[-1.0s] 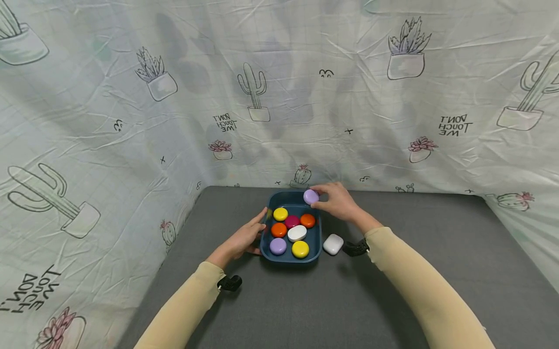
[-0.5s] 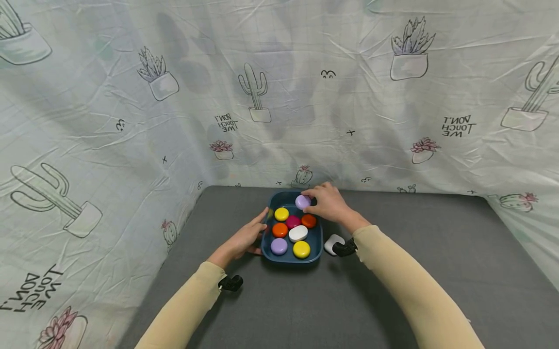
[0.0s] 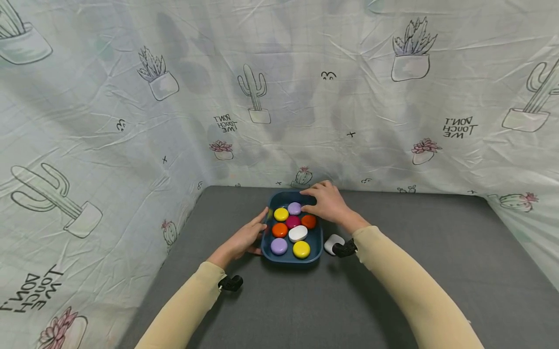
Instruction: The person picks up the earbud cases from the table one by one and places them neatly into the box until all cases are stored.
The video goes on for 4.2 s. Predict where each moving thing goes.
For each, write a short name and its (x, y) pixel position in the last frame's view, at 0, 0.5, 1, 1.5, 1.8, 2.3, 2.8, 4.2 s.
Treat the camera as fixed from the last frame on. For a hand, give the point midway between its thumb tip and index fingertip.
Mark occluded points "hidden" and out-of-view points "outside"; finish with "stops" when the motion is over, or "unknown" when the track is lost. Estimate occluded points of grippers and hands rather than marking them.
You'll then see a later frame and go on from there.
white rectangular earbud case: (334, 244) (334, 244) (334, 244) (334, 244) (334, 244) (334, 245) (336, 252) (339, 231)
right hand: (299, 202) (308, 198) (319, 202) (328, 215) (330, 227) (332, 245) (337, 254) (337, 234)

